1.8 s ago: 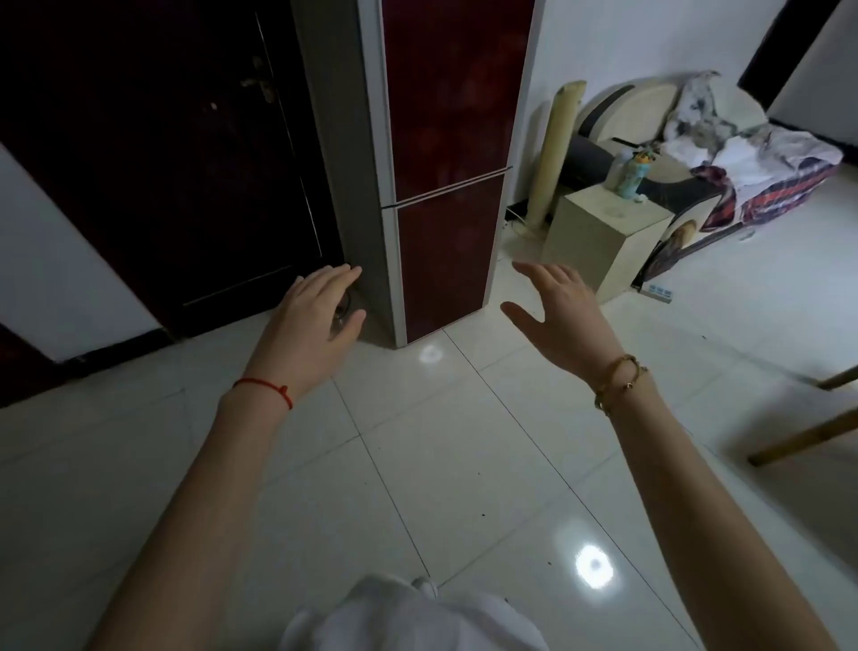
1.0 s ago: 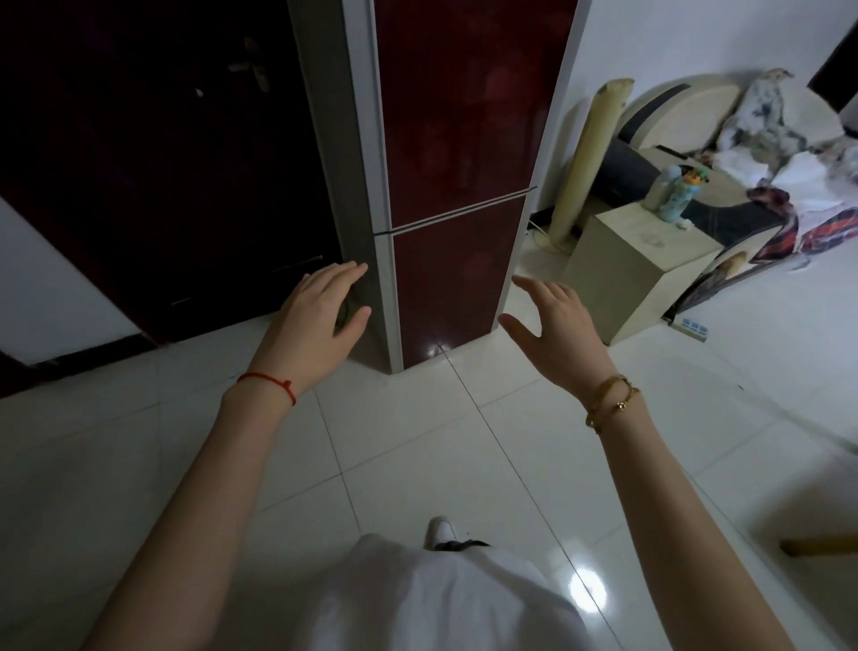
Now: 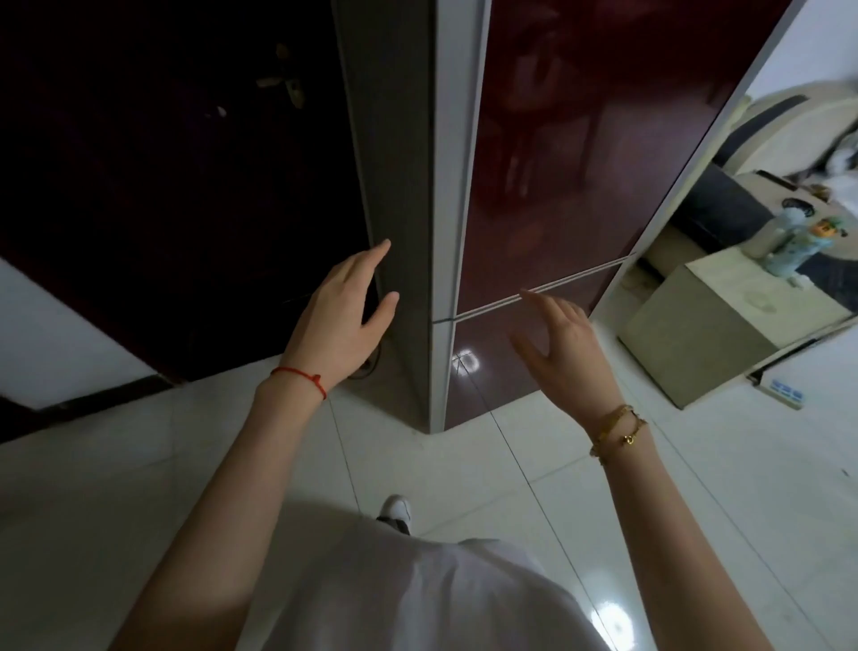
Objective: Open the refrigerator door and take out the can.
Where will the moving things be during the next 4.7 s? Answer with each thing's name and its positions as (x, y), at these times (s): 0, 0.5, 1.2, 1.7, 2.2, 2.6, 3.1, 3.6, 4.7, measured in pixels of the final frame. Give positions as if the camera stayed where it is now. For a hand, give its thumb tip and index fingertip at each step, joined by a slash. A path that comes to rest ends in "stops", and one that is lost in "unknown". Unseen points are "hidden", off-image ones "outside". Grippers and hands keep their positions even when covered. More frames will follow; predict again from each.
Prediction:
dark red upper refrigerator door: (590, 134) (590, 134) (601, 128) (611, 134) (688, 177) (781, 201) (849, 202) (848, 168) outside
left hand: (395, 290)/(384, 235) (412, 203)/(404, 150) (425, 182)/(424, 149) (449, 196)/(457, 182) (532, 246)/(556, 230) (590, 231)/(616, 164) (748, 275)/(805, 203) outside outside
right hand: (513, 331)/(525, 293) (463, 281)/(487, 260) (443, 252)/(480, 226) (450, 247)/(501, 226) (548, 295)/(595, 277) (656, 348)/(682, 331) (853, 397)/(848, 386) outside outside

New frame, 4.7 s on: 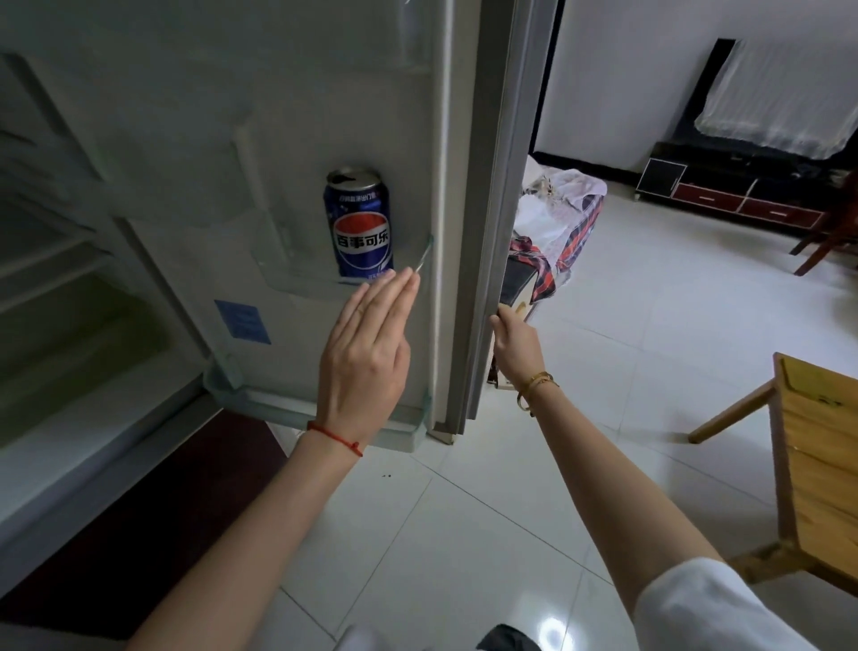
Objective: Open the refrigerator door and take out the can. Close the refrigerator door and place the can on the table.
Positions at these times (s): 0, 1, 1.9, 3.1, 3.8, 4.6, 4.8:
dark red upper refrigerator door: (335, 188) (356, 128) (348, 111) (393, 136) (430, 219) (189, 533) (41, 588)
blue Pepsi can: (358, 226) (358, 226) (309, 219) (290, 270) (255, 394) (114, 625) outside
left hand: (389, 322)/(405, 273) (436, 220)/(418, 177) (424, 161)/(378, 143) (498, 207)/(434, 186) (496, 412)/(393, 378) outside outside
right hand: (495, 317)/(488, 324) (486, 250)/(475, 246) (481, 237)/(467, 221) (493, 269)/(483, 257) (486, 363)/(476, 333) (297, 584)/(289, 487) (214, 637)/(197, 534)

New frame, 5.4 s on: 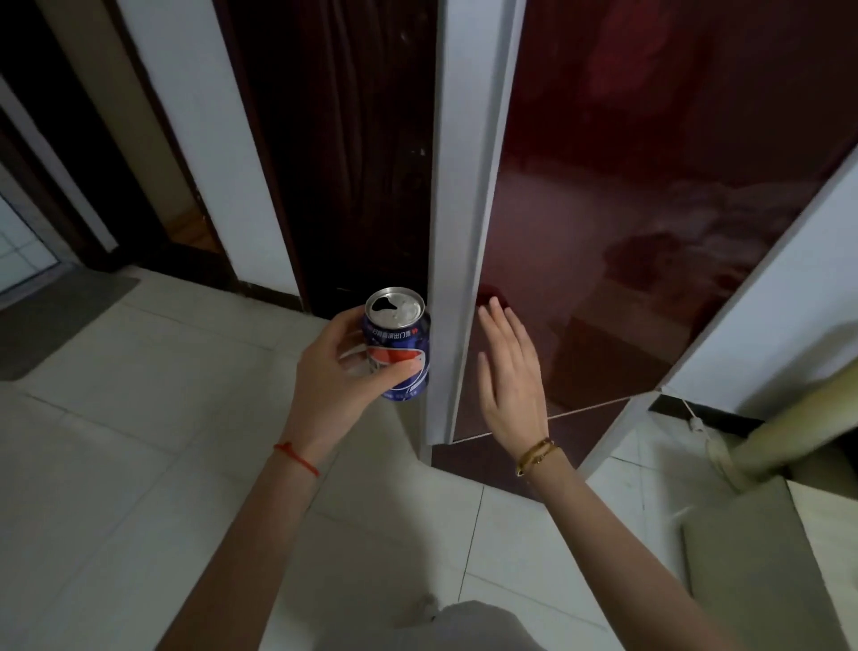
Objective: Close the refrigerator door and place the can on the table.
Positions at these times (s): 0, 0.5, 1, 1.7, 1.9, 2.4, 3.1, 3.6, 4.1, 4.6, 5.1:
dark red upper refrigerator door: (617, 195) (562, 158) (528, 135) (491, 150) (491, 150) (491, 150) (491, 150) hidden hidden hidden hidden
blue Pepsi can: (397, 345) (392, 285) (406, 241) (420, 240) (434, 259) (481, 350) outside hidden hidden hidden hidden
left hand: (419, 367)/(385, 312) (408, 297)/(381, 258) (412, 254)/(403, 217) (419, 256)/(423, 217) (428, 275)/(438, 235) (457, 355)/(498, 328) outside unknown
right hand: (487, 350)/(486, 308) (468, 279)/(468, 246) (464, 239)/(467, 211) (448, 277)/(441, 280) (447, 297)/(435, 299) (475, 392)/(467, 382) outside outside unknown

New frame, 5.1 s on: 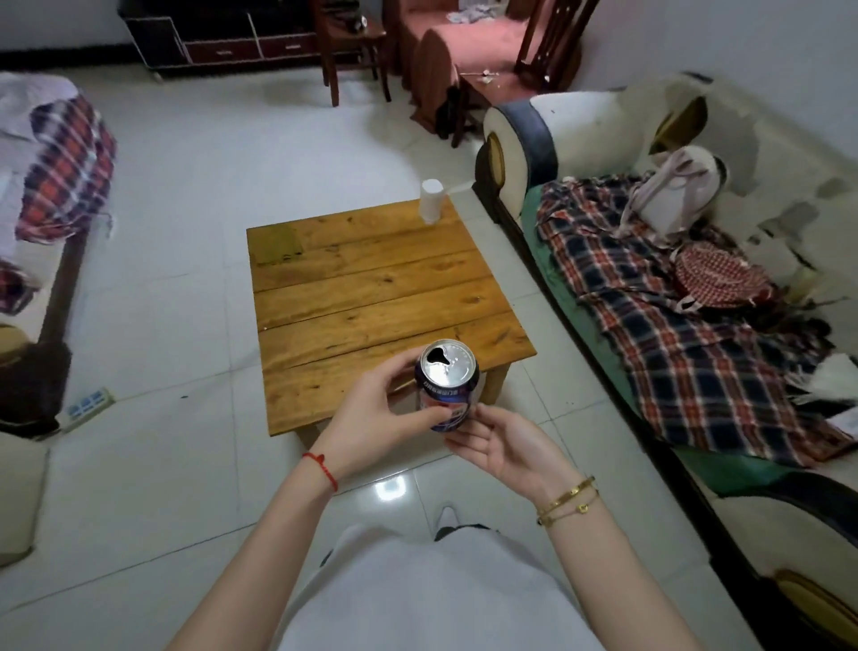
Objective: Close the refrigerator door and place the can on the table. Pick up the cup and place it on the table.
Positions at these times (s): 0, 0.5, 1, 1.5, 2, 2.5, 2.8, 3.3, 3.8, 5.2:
blue Pepsi can: (446, 385) (452, 285) (429, 213) (427, 229) (426, 265) (427, 279) (428, 282) (428, 282) (428, 282) hidden
left hand: (451, 414)/(443, 349) (459, 294)/(442, 256) (437, 215)/(418, 194) (434, 232)/(415, 220) (434, 266)/(415, 255) (435, 281)/(418, 270) (435, 286)/(412, 271) (403, 280)/(390, 266) (386, 275)/(371, 259) outside
right hand: (471, 410)/(448, 414) (474, 309)/(455, 317) (447, 232)/(436, 242) (443, 246)/(436, 251) (438, 277)/(438, 278) (438, 290)/(437, 289) (441, 293)/(440, 290) (449, 270)/(448, 261) (442, 250)/(438, 238) outside

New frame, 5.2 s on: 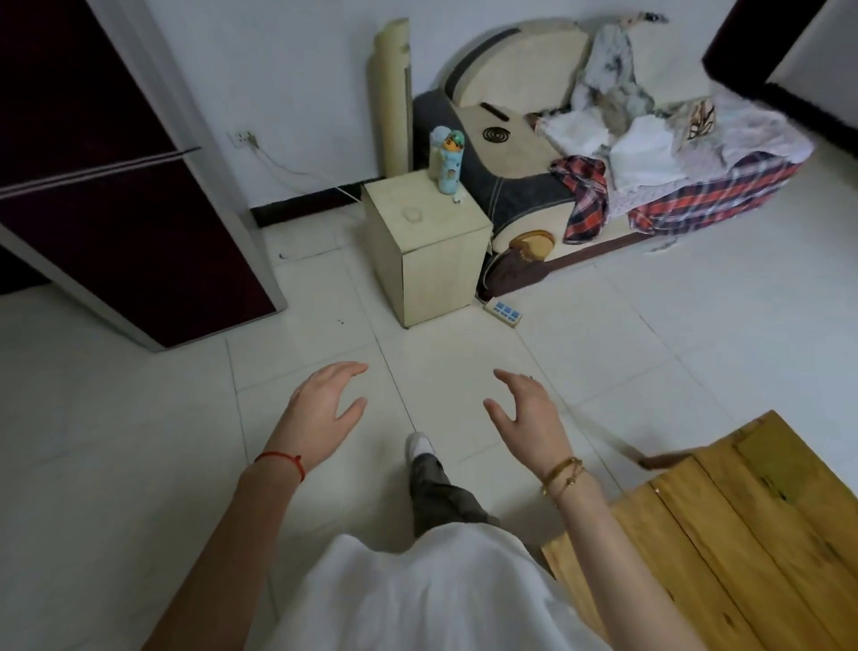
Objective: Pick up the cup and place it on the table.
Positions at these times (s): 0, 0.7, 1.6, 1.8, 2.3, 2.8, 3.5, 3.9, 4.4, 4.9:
clear plastic cup: (412, 215) (412, 215) (412, 215) (412, 215) (412, 215) (412, 215) (418, 196) (413, 159) (411, 149) (411, 178)
left hand: (362, 397)/(364, 365) (341, 177)/(344, 159) (357, 88)/(371, 80) (364, 96)/(380, 90) (387, 131)/(401, 124) (401, 198)/(414, 184) (414, 189)/(422, 175) (407, 148)/(420, 135) (396, 134)/(416, 125) (387, 157)/(420, 157)
right hand: (487, 399)/(497, 371) (430, 189)/(436, 177) (410, 127)/(426, 128) (409, 130)/(426, 132) (431, 159)/(438, 164) (431, 212)/(430, 216) (425, 197)/(422, 202) (418, 162)/(415, 169) (409, 154)/(407, 158) (400, 192)/(401, 196)

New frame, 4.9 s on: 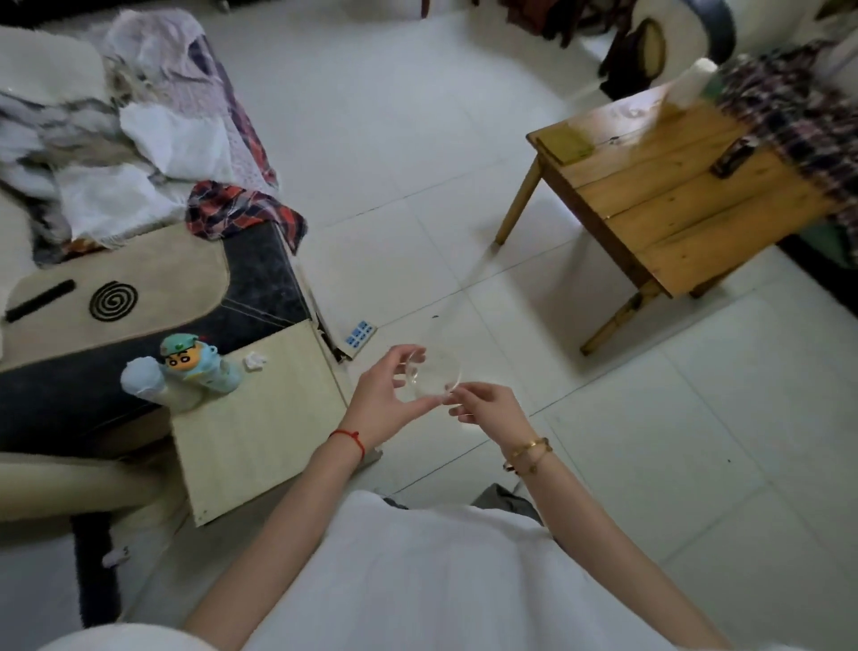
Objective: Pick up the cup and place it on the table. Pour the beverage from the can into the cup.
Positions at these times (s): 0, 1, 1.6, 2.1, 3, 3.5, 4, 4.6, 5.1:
blue Pepsi can: (733, 157) (733, 157) (733, 157) (733, 157) (733, 157) (733, 157) (737, 158) (770, 122) (855, 38)
clear plastic cup: (430, 375) outside outside outside outside (813, 108) (759, 144) (782, 120) (844, 58)
left hand: (447, 398)/(426, 351) outside outside outside outside (831, 113)/(799, 103) (773, 149)/(747, 138) (798, 125)/(769, 115) outside/(827, 52)
right hand: (457, 391)/(448, 393) (856, 392)/(840, 385) outside outside outside (806, 128)/(798, 131) (745, 160)/(747, 150) (777, 123)/(774, 112) outside

